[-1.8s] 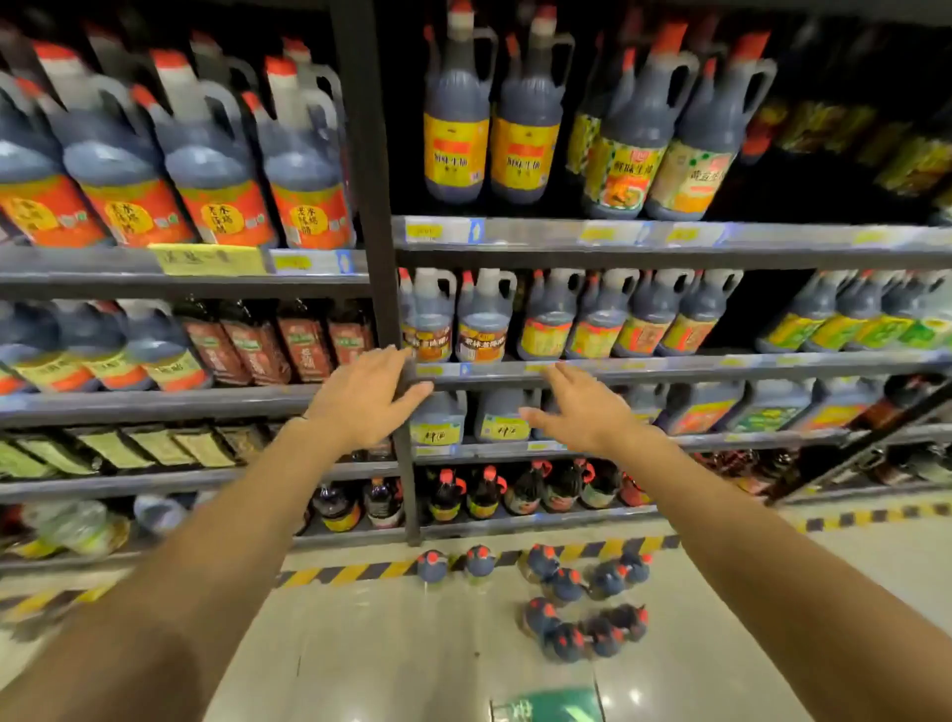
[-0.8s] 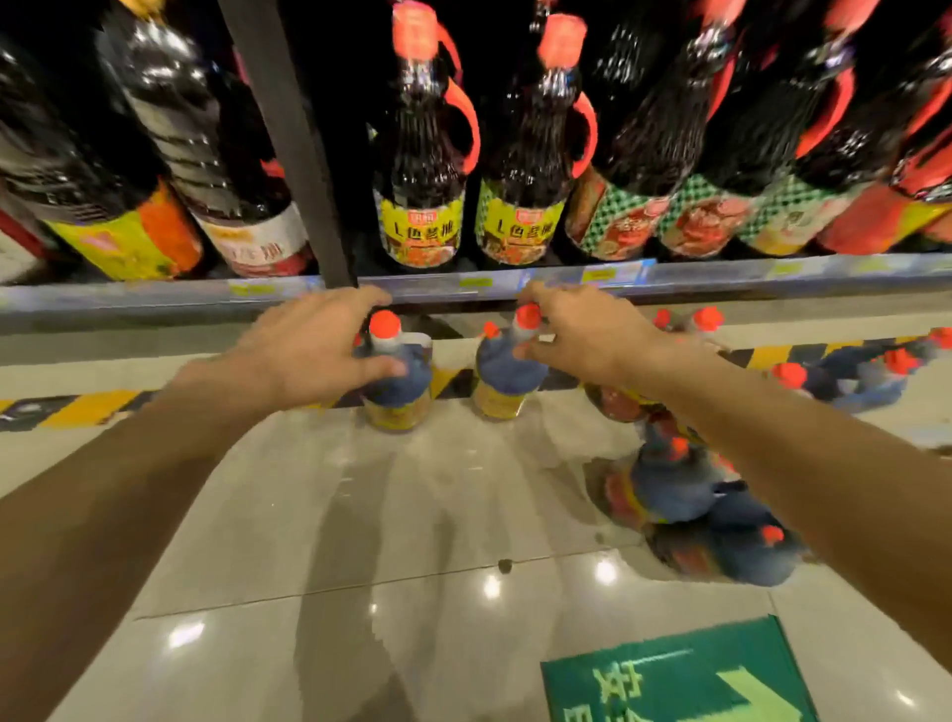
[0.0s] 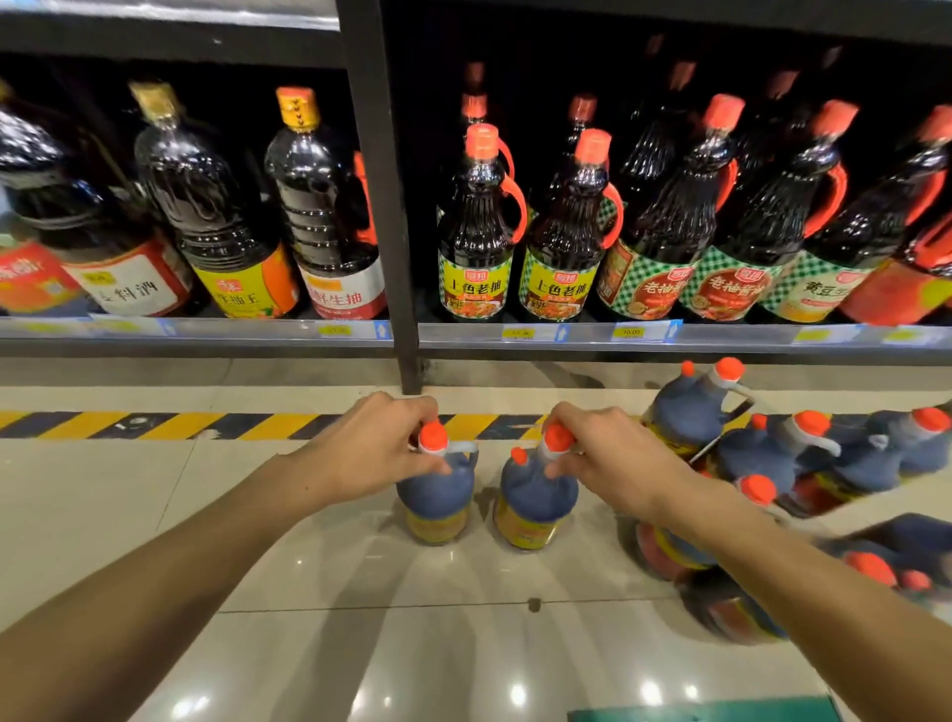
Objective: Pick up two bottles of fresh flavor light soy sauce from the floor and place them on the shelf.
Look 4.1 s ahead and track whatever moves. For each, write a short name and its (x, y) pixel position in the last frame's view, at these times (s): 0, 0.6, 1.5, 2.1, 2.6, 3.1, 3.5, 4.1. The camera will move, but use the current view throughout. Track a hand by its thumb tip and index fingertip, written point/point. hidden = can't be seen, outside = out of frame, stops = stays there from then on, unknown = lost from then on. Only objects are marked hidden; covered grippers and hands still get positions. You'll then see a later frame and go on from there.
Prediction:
light soy sauce bottle with yellow label: (436, 491) (439, 512) (449, 458) (454, 458) (464, 364) hidden hidden hidden
light soy sauce bottle with yellow label: (535, 494) (533, 512) (523, 463) (520, 456) (573, 353) hidden hidden hidden
left hand: (454, 463)/(428, 441) (441, 523)/(413, 433) (463, 489)/(449, 431) (458, 448)/(462, 440) (472, 363)/(468, 351) unknown
right hand: (545, 466)/(557, 440) (542, 520)/(563, 456) (515, 499)/(523, 446) (523, 438)/(509, 442) (567, 342)/(538, 350) unknown

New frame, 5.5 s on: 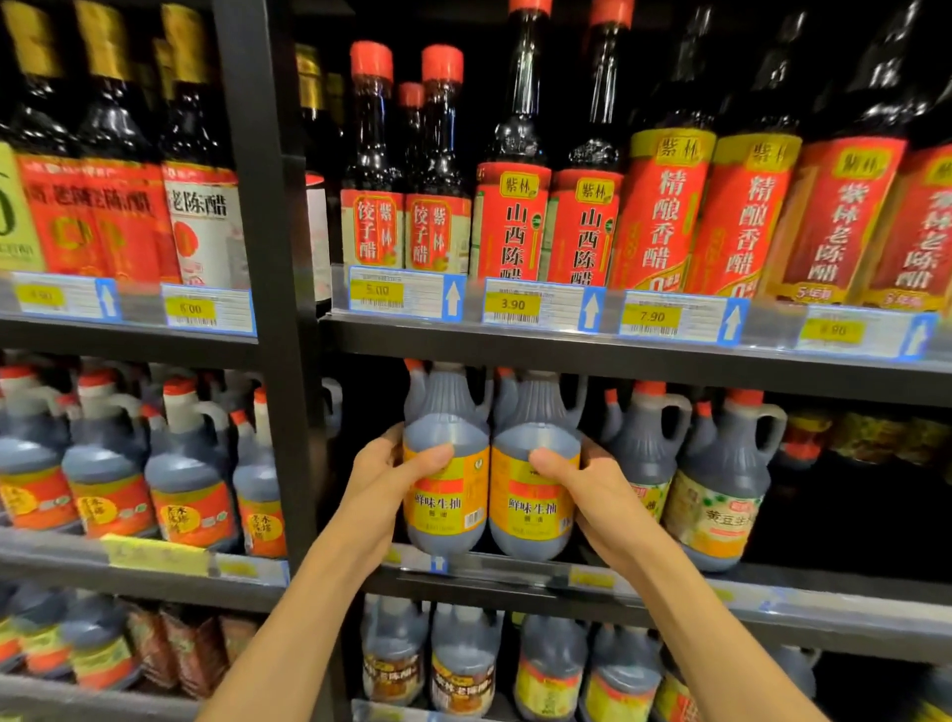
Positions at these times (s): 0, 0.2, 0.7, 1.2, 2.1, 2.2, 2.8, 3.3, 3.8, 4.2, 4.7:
left hand: (450, 453)/(444, 430) (450, 454)/(437, 419) (460, 488)/(444, 444) (454, 485)/(433, 439) (459, 472)/(411, 429) (460, 473)/(412, 428) (467, 477)/(403, 424) (468, 479)/(416, 435) (467, 479)/(404, 428) stops
right hand: (520, 453)/(529, 429) (525, 466)/(526, 430) (521, 499)/(534, 452) (525, 491)/(541, 448) (511, 490)/(546, 447) (509, 490)/(549, 447) (502, 490)/(550, 442) (501, 490)/(552, 442) (503, 489)/(549, 443) (503, 488)/(553, 444) (501, 489)/(556, 448)

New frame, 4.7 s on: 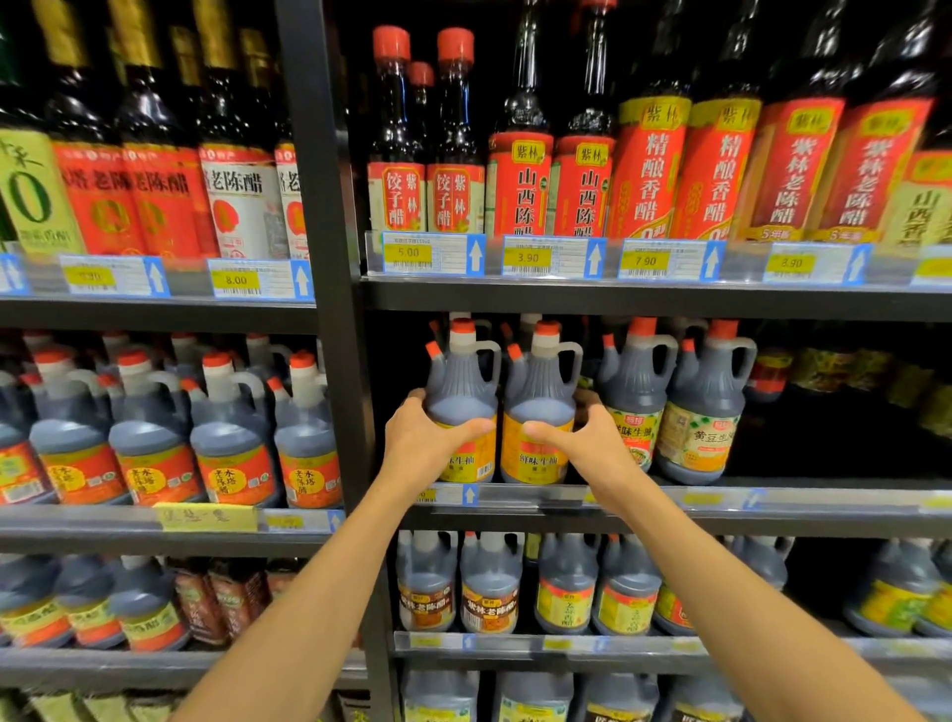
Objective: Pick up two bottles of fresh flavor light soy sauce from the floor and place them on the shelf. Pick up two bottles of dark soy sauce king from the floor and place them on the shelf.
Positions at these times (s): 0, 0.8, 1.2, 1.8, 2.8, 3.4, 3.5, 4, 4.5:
left hand: (491, 419)/(423, 384) (490, 419)/(428, 385) (491, 440)/(426, 395) (511, 634)/(479, 530) outside outside outside outside outside
right hand: (521, 425)/(561, 392) (520, 426)/(560, 396) (536, 433)/(564, 410) (587, 632)/(635, 534) outside outside outside outside outside

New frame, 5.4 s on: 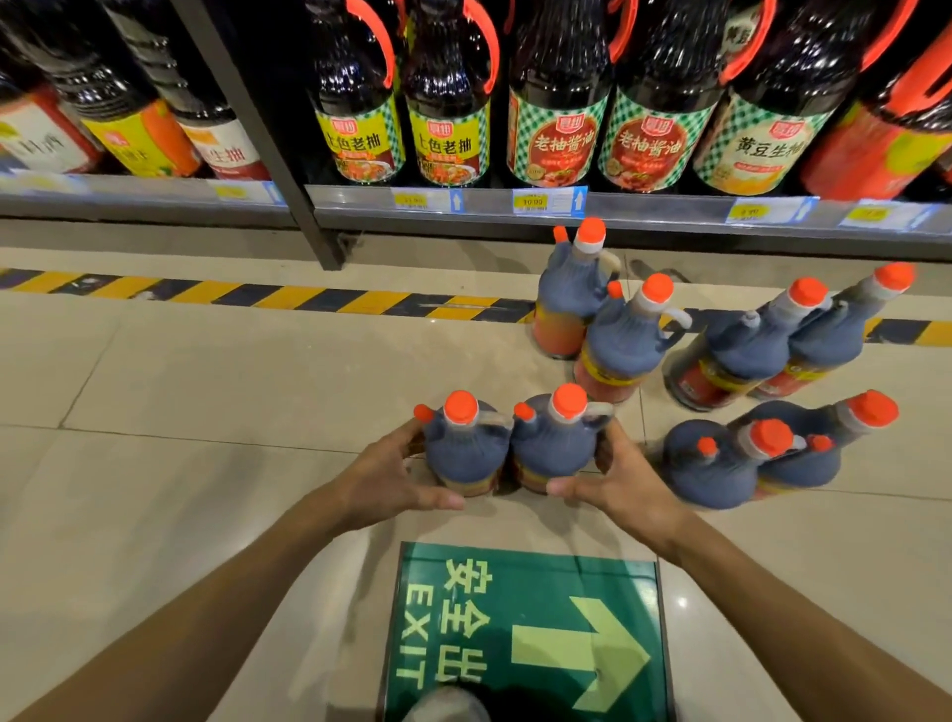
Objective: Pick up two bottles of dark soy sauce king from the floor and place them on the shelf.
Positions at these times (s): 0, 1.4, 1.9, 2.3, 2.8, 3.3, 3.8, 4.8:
dark soy sauce bottle with red label: (466, 447) (471, 401) (472, 233) hidden hidden hidden hidden hidden
dark soy sauce bottle with red label: (553, 441) (556, 395) (611, 220) hidden hidden hidden hidden hidden
left hand: (464, 505)/(454, 428) (485, 388)/(487, 367) (498, 209)/(493, 193) unknown
right hand: (545, 494)/(565, 425) (550, 379)/(557, 358) (615, 189)/(604, 176) unknown

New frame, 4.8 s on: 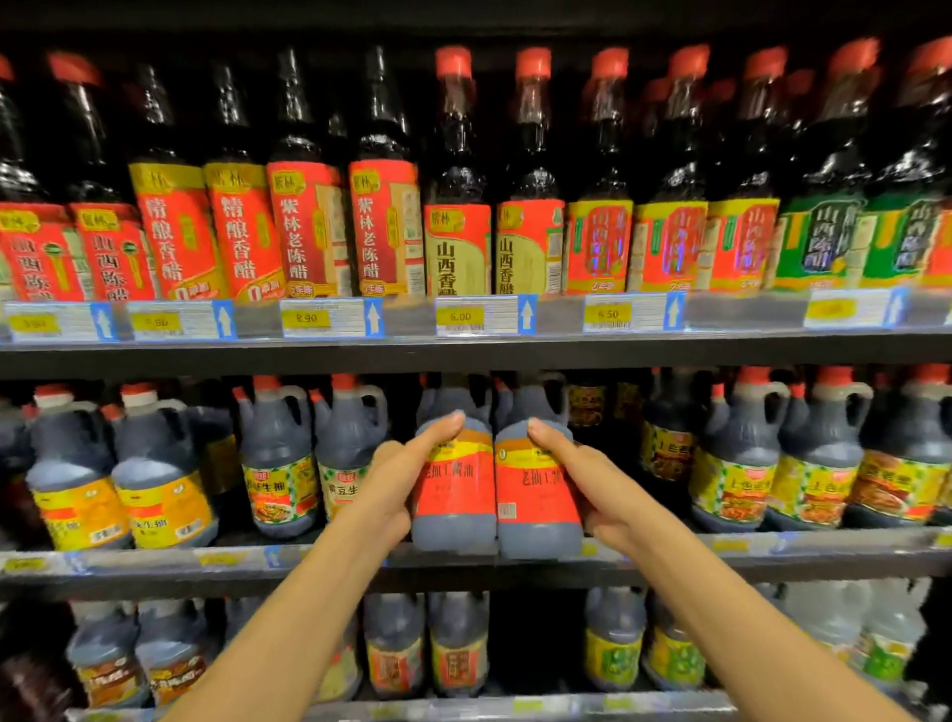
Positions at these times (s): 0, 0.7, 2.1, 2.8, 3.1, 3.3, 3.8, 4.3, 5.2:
dark soy sauce bottle with red label: (454, 469) (453, 455) (451, 452) (443, 436) (441, 434) (439, 432) (433, 430) stops
dark soy sauce bottle with red label: (535, 473) (519, 456) (518, 451) (512, 436) (510, 433) (508, 432) (501, 428) stops
left hand: (473, 423)/(459, 444) (464, 445)/(454, 422) (470, 447)/(430, 434) (460, 429)/(419, 423) (453, 426)/(415, 418) (451, 424)/(416, 416) (445, 418)/(403, 414) (444, 418)/(401, 413) (440, 418)/(395, 412)
right hand: (524, 431)/(512, 451) (512, 445)/(518, 431) (506, 446)/(525, 429) (502, 427)/(522, 414) (500, 424)/(517, 412) (496, 424)/(514, 410) (488, 417)/(504, 407) stops

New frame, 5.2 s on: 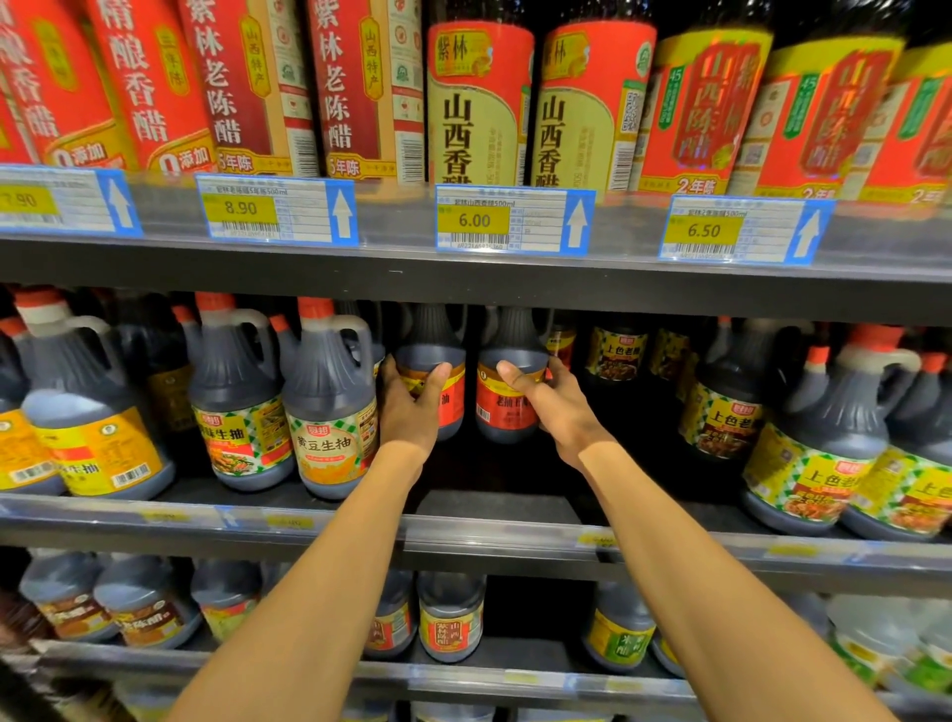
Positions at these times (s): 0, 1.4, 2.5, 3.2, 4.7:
left hand: (443, 361)/(390, 348) (444, 362)/(399, 368) (459, 410)/(411, 399) (465, 418)/(426, 415) outside
right hand: (498, 363)/(520, 348) (507, 383)/(530, 366) (496, 394)/(518, 368) (503, 407)/(527, 386) outside

